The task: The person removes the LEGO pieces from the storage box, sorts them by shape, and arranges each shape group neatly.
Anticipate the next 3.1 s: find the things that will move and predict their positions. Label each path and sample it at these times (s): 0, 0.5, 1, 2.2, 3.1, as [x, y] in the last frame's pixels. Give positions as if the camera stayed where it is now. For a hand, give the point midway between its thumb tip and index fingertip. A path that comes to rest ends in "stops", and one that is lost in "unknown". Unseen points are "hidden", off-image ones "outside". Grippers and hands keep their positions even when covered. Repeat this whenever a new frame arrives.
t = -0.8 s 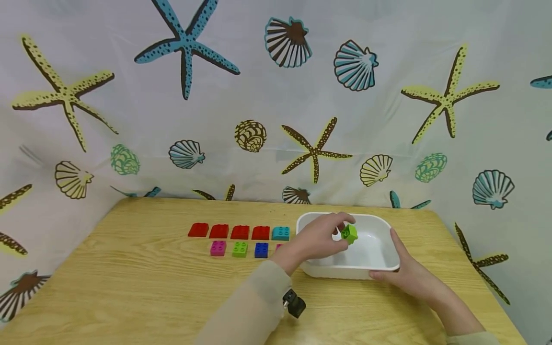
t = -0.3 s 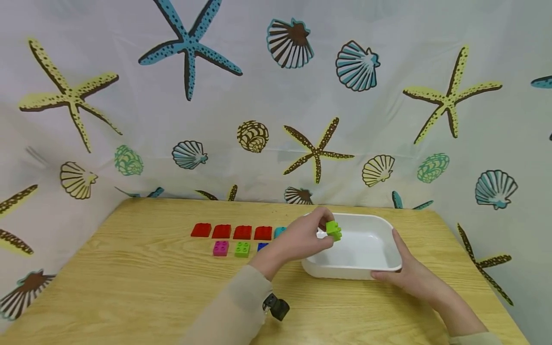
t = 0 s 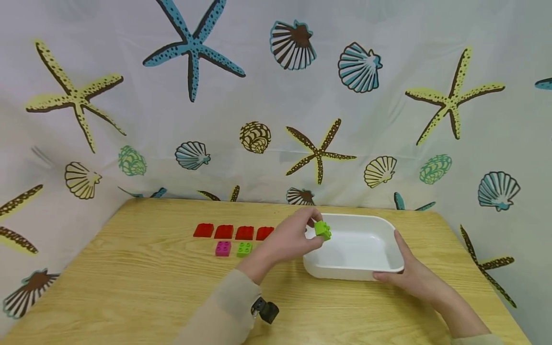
lime green square LEGO brick: [323, 230] [291, 225] [250, 226] [200, 246] [201, 246]
left hand: [304, 225] [274, 221] [238, 223] [192, 238] [193, 239]

